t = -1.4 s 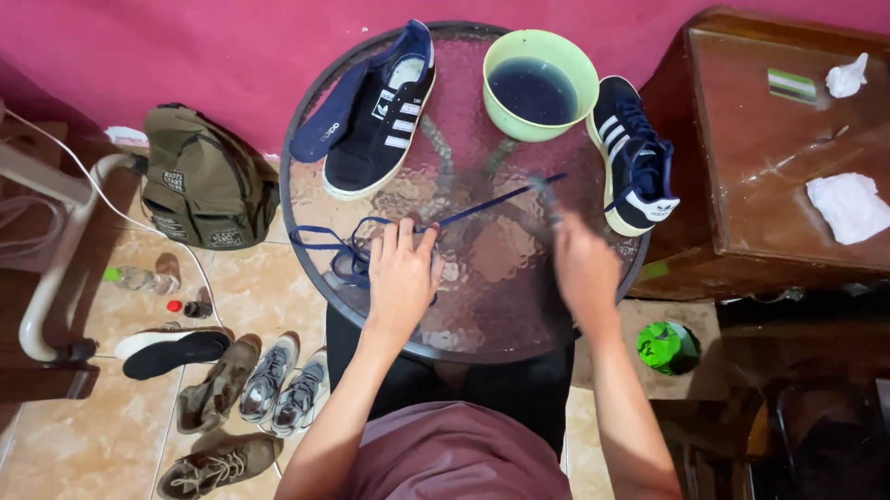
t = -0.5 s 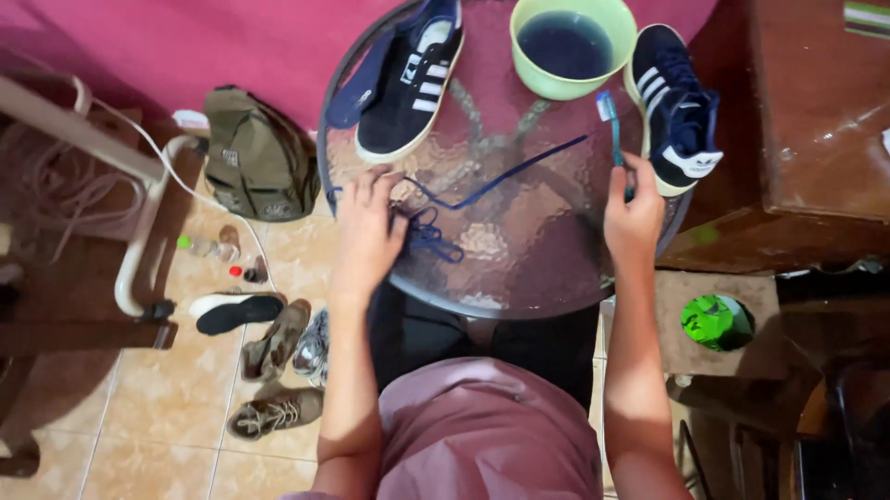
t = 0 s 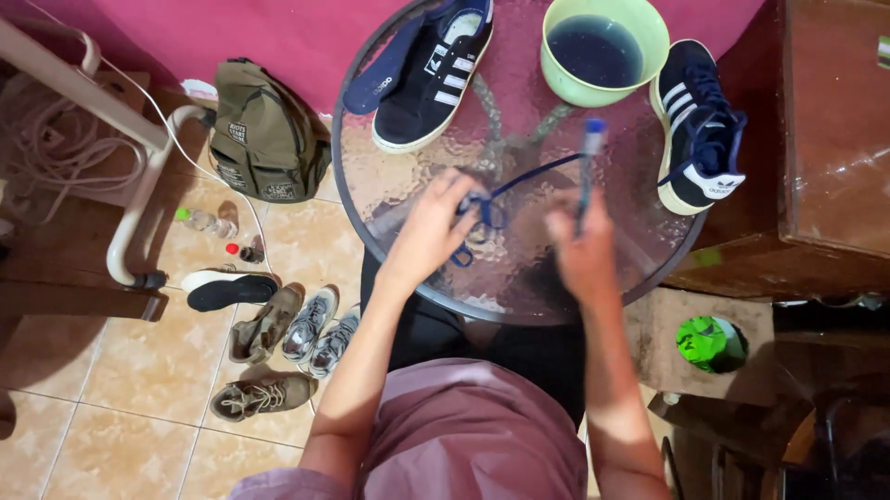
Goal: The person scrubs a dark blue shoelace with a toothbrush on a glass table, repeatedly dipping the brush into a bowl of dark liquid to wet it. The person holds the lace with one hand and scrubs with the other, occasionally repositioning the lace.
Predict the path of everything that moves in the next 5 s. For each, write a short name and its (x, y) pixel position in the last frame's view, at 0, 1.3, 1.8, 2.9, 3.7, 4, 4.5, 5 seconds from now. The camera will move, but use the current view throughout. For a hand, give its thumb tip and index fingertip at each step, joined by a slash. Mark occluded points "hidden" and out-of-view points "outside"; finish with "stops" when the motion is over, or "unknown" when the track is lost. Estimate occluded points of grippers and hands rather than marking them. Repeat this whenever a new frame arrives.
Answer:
blue toothbrush: (585, 178) (766, 113) (881, 125) (681, 88) (721, 15) (711, 31) (735, 58) (485, 171)
dark blue shoelace: (484, 208) (505, 176) (545, 208) (541, 200) (598, 163) (568, 177) (568, 174) (542, 172)
left hand: (479, 214)/(486, 193) (518, 225)/(524, 210) (470, 202)/(504, 206) (485, 216)/(485, 187) (460, 161)/(458, 163) (461, 170)/(456, 145) (539, 190)/(535, 192) (437, 189)/(456, 165)
right hand: (551, 213)/(558, 198) (627, 154)/(681, 158) (731, 147)/(766, 154) (612, 150)/(641, 158) (666, 54)/(691, 51) (635, 75)/(680, 81) (646, 94)/(683, 114) (489, 211)/(493, 168)

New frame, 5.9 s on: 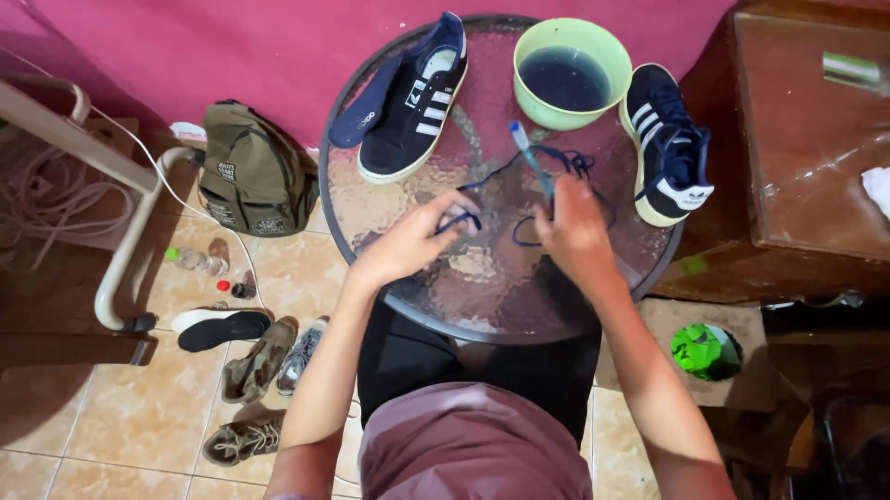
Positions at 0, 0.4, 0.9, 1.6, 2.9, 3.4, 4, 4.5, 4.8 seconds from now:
blue toothbrush: (540, 171) (535, 173) (550, 150) (621, 106) (586, 91) (594, 92) (589, 87) (486, 227) (484, 232)
dark blue shoelace: (535, 167) (570, 175) (541, 173) (569, 181) (571, 179) (580, 184) (578, 185) stops
left hand: (462, 224)/(478, 211) (492, 200)/(511, 181) (468, 201)/(468, 190) (466, 215)/(465, 204) (379, 152)/(433, 191) (443, 230)/(446, 209) stops
right hand: (536, 201)/(557, 178) (511, 207)/(517, 191) (543, 190)/(558, 166) (609, 133)/(619, 130) (598, 89)/(604, 93) (609, 86)/(614, 88) (611, 89)/(608, 94) (500, 251)/(496, 232) (495, 257)/(490, 243)

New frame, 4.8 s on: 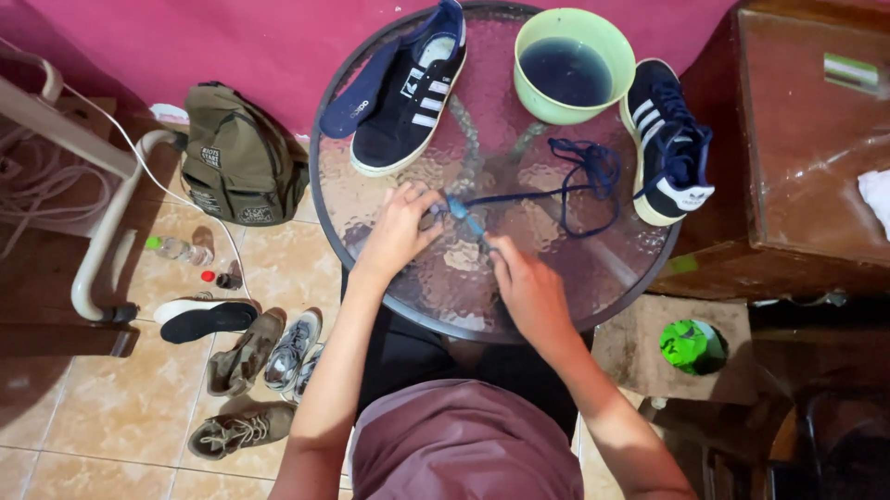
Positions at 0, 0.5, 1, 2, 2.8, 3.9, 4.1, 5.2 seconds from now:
blue toothbrush: (481, 233) (499, 224) (527, 217) (508, 226) (504, 225) (526, 218) (548, 214) (543, 207)
left hand: (442, 226)/(442, 207) (444, 232)/(443, 211) (446, 224)/(439, 209) (447, 231)/(444, 212) (445, 222)/(452, 204) (447, 229)/(454, 213) (448, 231)/(448, 212) (453, 240)/(449, 216)
right hand: (492, 260)/(487, 245) (508, 252)/(505, 242) (533, 240)/(530, 226) (519, 248)/(516, 240) (517, 254)/(513, 242) (538, 249)/(531, 235) (559, 238)/(551, 224) (555, 232)/(548, 214)

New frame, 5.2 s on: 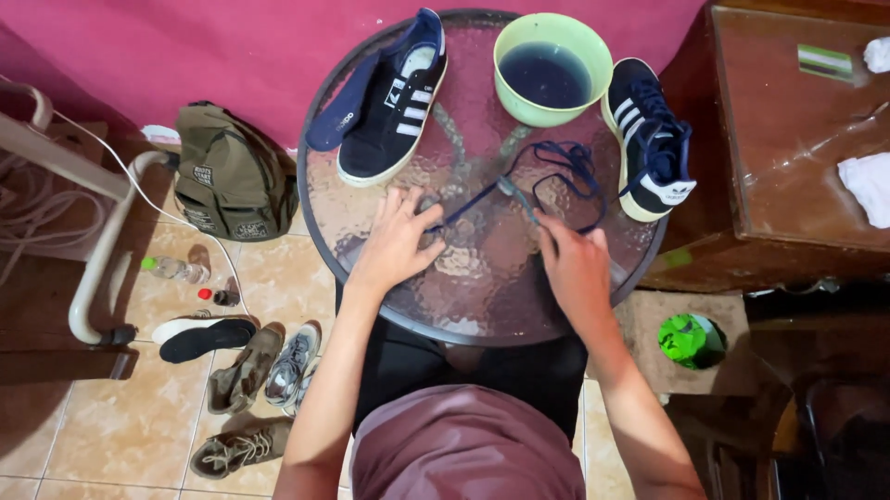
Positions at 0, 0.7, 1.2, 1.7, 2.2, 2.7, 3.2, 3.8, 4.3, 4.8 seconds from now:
blue toothbrush: (530, 210) (495, 224) (516, 217) (532, 214) (517, 213) (500, 225) (500, 225) (517, 216) (496, 223) (493, 229)
right hand: (542, 234)/(534, 217) (511, 246)/(505, 236) (532, 243)/(523, 226) (546, 239)/(540, 227) (536, 244)/(527, 226) (519, 249)/(511, 238) (523, 249)/(515, 240) (535, 239)/(524, 223) (516, 245)/(507, 230) (514, 250)/(503, 239)

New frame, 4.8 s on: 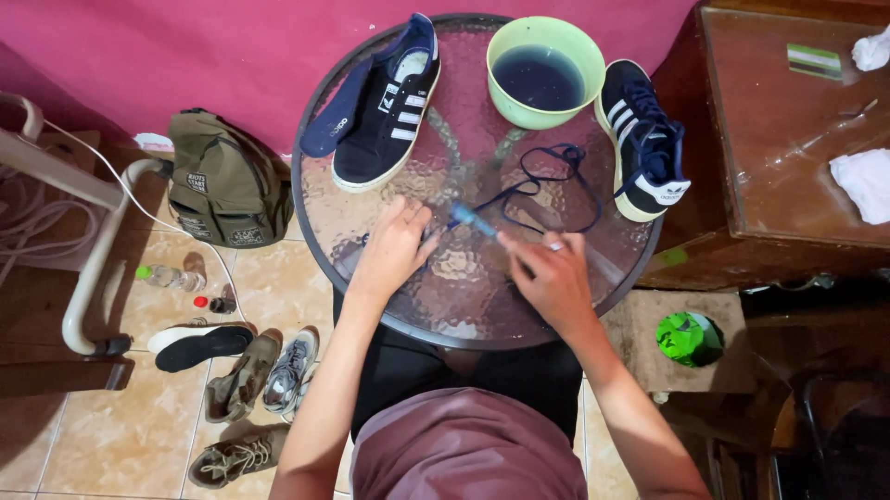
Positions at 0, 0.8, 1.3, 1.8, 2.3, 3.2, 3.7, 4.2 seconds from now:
blue toothbrush: (489, 232) (486, 236) (489, 231) (485, 238) (495, 222) (510, 219) (497, 225) (492, 228)
dark blue shoelace: (531, 185) (521, 182) (515, 180) (499, 186) (497, 190) (498, 190) stops
left hand: (438, 238)/(425, 228) (433, 246)/(440, 232) (435, 248)/(435, 232) (440, 241)/(427, 232) (438, 253)/(441, 215) (443, 260)/(441, 234) (439, 259)/(438, 229) (456, 258)/(439, 253)
right hand: (511, 253)/(500, 242) (508, 258)/(497, 245) (512, 255)/(499, 238) (506, 259)/(495, 246) (518, 246)/(505, 231) (530, 240)/(521, 229) (520, 248)/(509, 237) (510, 254)/(508, 252)

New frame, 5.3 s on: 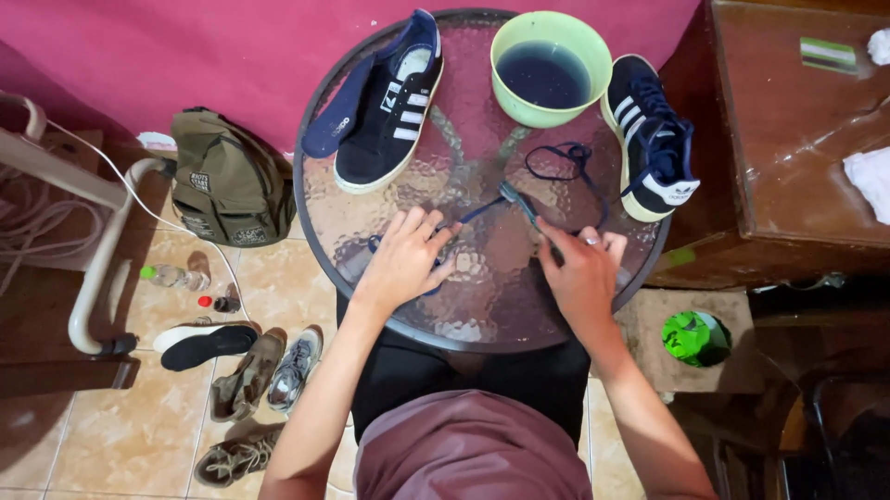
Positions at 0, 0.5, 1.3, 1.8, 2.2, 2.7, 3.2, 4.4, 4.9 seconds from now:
blue toothbrush: (531, 215) (521, 220) (520, 222) (531, 218) (528, 210) (521, 222) (503, 221) (522, 217) (526, 216)
left hand: (459, 259)/(449, 235) (455, 252)/(441, 233) (456, 259)/(448, 239) (459, 253)/(449, 238) (458, 254)/(449, 238) (457, 246)/(441, 237) (440, 232)/(427, 225) (441, 248)/(444, 225) (443, 239)/(433, 226)
right hand: (545, 237)/(537, 223) (538, 246)/(531, 229) (538, 246)/(530, 232) (546, 241)/(537, 223) (542, 236)/(536, 220) (537, 244)/(528, 228) (526, 247)/(515, 229) (539, 242)/(530, 229) (547, 240)/(535, 223)

